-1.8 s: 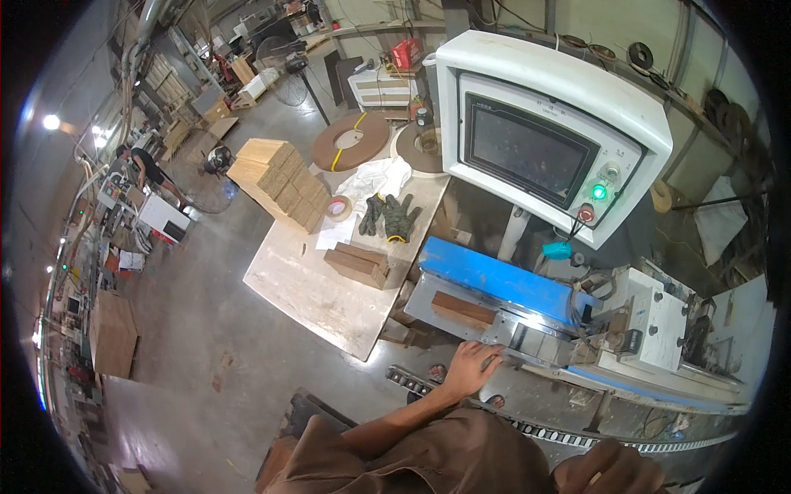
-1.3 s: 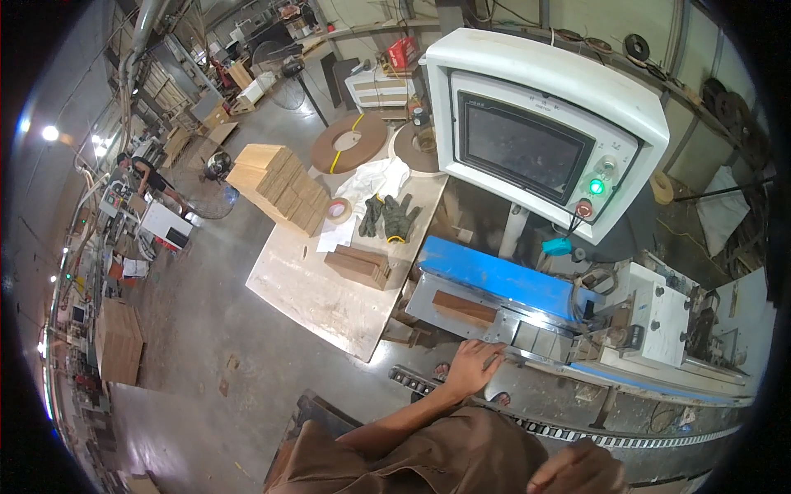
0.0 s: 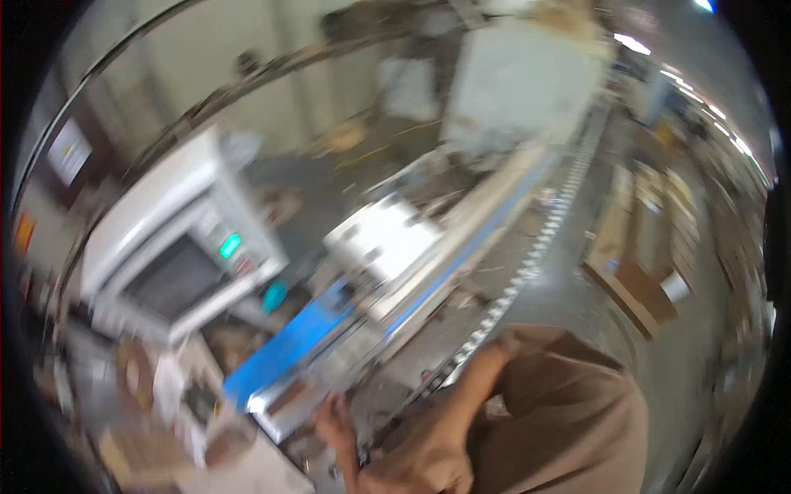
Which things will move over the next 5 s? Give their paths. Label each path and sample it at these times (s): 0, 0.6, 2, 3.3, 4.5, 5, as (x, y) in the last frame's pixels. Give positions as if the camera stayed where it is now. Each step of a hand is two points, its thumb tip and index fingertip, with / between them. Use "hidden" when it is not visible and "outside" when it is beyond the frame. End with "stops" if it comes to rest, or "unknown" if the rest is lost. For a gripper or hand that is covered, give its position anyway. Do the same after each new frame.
brown wooden strip: (287, 396) (287, 396) (287, 399) (346, 344) hidden hidden
brown wooden strip: hidden hidden hidden (290, 405) (289, 401) (346, 350)
left hand: (340, 401)/(332, 397) (342, 412)/(335, 407) (292, 413)/(273, 395) (342, 365)/(343, 351) (294, 410)/(283, 394) (345, 359)/(339, 347)
right hand: outside outside (361, 414)/(365, 410) (356, 355)/(349, 352) (382, 366)/(376, 372) (380, 355)/(373, 361)

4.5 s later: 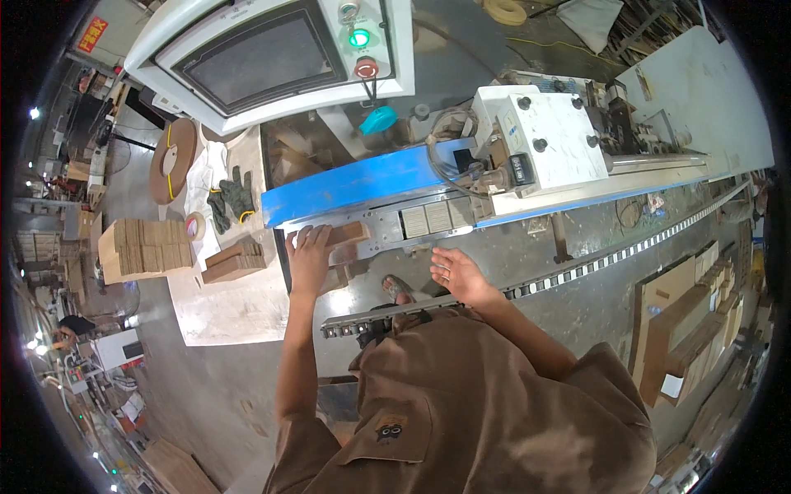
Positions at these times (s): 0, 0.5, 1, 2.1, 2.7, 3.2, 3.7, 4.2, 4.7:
brown wooden strip: (330, 236) (420, 211) (421, 207) hidden hidden hidden hidden hidden hidden
brown wooden strip: hidden (332, 238) (332, 238) (332, 240) (368, 228) (425, 204) (421, 211) hidden hidden
left hand: (331, 249)/(329, 227) (416, 221)/(417, 206) (407, 222)/(419, 208) (366, 237)/(363, 226) (368, 240)/(365, 220) (418, 215)/(424, 203) (418, 222)/(419, 213) (458, 206)/(462, 198) (368, 244)/(349, 221)
right hand: (448, 252)/(436, 252) (451, 237)/(439, 238) (426, 221)/(423, 215) (462, 257)/(457, 251) (440, 251)/(431, 250) (432, 224)/(429, 215) (437, 229)/(429, 211) (476, 225)/(470, 214) (472, 257)/(467, 249)

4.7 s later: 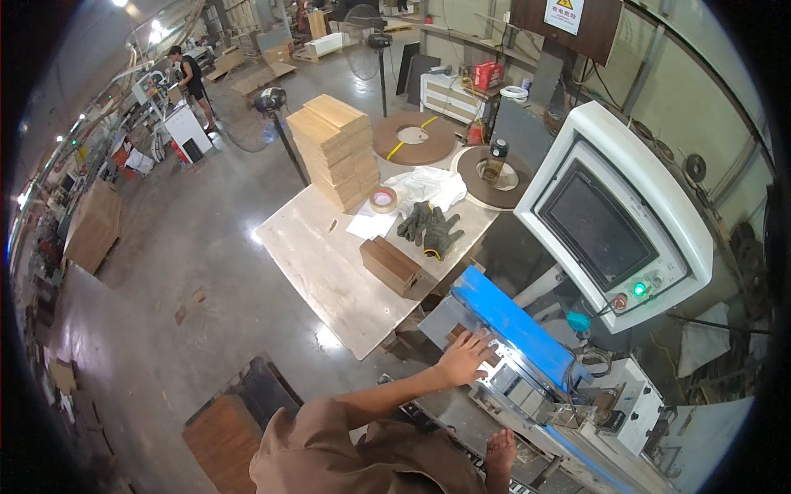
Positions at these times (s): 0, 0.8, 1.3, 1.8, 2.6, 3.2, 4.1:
brown wooden strip: (471, 343) (467, 342) (504, 388) (523, 378) (533, 403) hidden hidden
brown wooden strip: hidden hidden (470, 343) (470, 343) (470, 343) (465, 341) (524, 380)
left hand: (488, 372)/(495, 348) (460, 345)/(472, 335) (493, 389)/(506, 378) (511, 382)/(522, 375) (528, 398)/(538, 393) (458, 347)/(471, 333) (510, 382)/(526, 378)
right hand: (508, 437)/(507, 429) (504, 434)/(500, 427) (509, 426)/(500, 417) (521, 393)/(515, 384) (518, 417)/(522, 405) (516, 421)/(508, 411) (516, 389)/(516, 384)

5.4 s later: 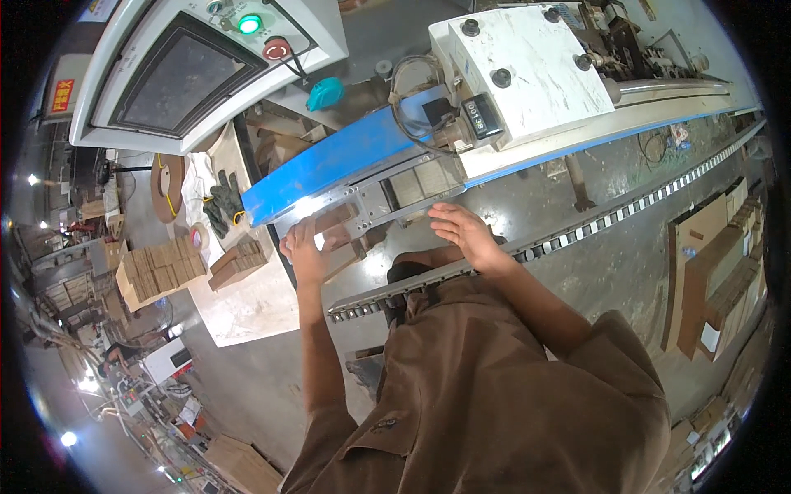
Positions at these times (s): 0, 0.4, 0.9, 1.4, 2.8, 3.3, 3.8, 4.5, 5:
brown wooden strip: (325, 222) (388, 184) (405, 167) (409, 167) hidden hidden hidden hidden hidden
brown wooden strip: hidden (328, 220) (328, 220) (328, 220) (405, 168) (409, 167) (421, 168) hidden hidden
left hand: (327, 233)/(317, 217) (379, 198)/(372, 180) (386, 193)/(391, 172) (394, 189)/(403, 171) (394, 186)/(398, 166) (388, 193)/(399, 175) (419, 185)/(425, 168) (344, 240)/(340, 236) (340, 275)/(340, 275)
right hand: (449, 210)/(438, 206) (442, 194)/(429, 192) (424, 182)/(414, 179) (438, 186)/(430, 174) (444, 188)/(433, 180) (418, 189)/(413, 178) (440, 194)/(436, 175) (460, 219)/(452, 210) (441, 223)/(431, 217)

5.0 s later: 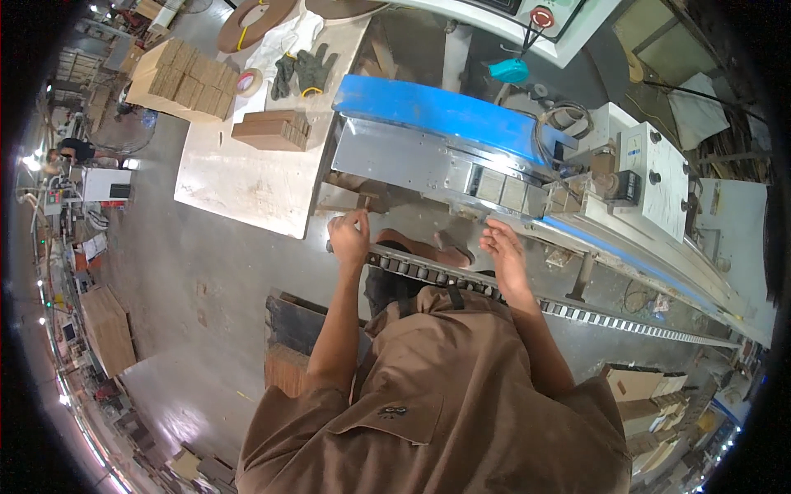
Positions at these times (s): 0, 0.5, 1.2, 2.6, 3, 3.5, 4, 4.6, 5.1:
stack of brown wooden strips: (269, 135) (269, 135) (269, 135) (269, 135) (272, 134) (287, 171) (408, 150) (414, 141) (414, 141)
brown wooden strip: hidden hidden hidden hidden hidden hidden hidden (409, 140) (493, 179)
left hand: (363, 213)/(360, 213) (340, 212)/(342, 213) (356, 211)/(353, 214) (228, 143)/(247, 144) (242, 138)/(257, 138) (253, 182)/(272, 173) (370, 150)/(382, 154) (394, 152)/(402, 125) (482, 191)/(489, 172)
right hand: (497, 232)/(490, 223) (458, 296)/(458, 271) (452, 289)/(459, 266) (294, 128)/(315, 136) (273, 132)/(289, 135) (298, 172)/(324, 163) (433, 157)/(438, 158) (456, 195)/(441, 196) (510, 222)/(499, 219)

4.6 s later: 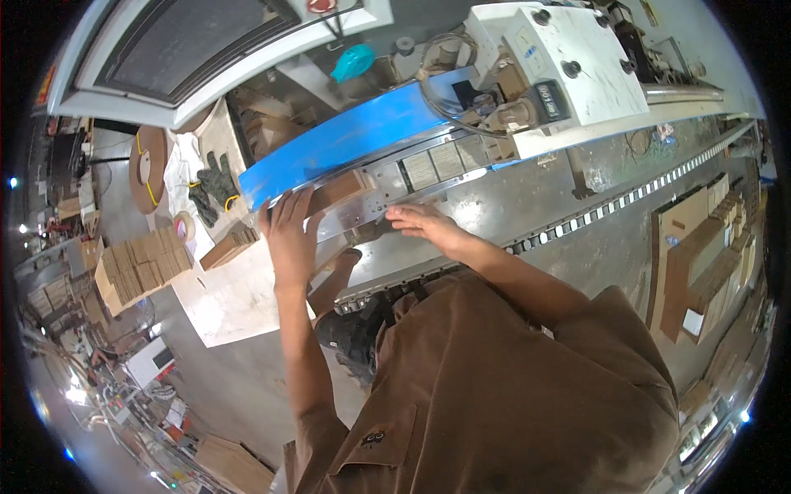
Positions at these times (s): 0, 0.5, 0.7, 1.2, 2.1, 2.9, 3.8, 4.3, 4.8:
stack of brown wooden strips: (328, 200) (328, 200) (328, 200) (328, 200) (328, 200) (306, 200) stops
brown wooden strip: (324, 195) (423, 161) (425, 149) (427, 150) hidden hidden hidden hidden hidden
brown wooden strip: hidden (321, 197) (321, 197) (321, 197) (321, 197) (299, 202) (419, 150) (424, 153) (452, 142)
left hand: (320, 215)/(308, 189) (422, 178)/(415, 158) (419, 164)/(416, 149) (410, 174)/(421, 152) (341, 244)/(343, 240) (295, 230)/(266, 210) (409, 167)/(409, 152) (409, 174)/(423, 157) (442, 153)/(445, 149)
right hand: (398, 207)/(391, 209) (468, 185)/(458, 185) (455, 172)/(448, 169) (445, 167)/(439, 159) (388, 185)/(380, 182) (376, 191)/(367, 189) (439, 165)/(431, 161) (448, 171)/(441, 159) (471, 192)/(466, 175)

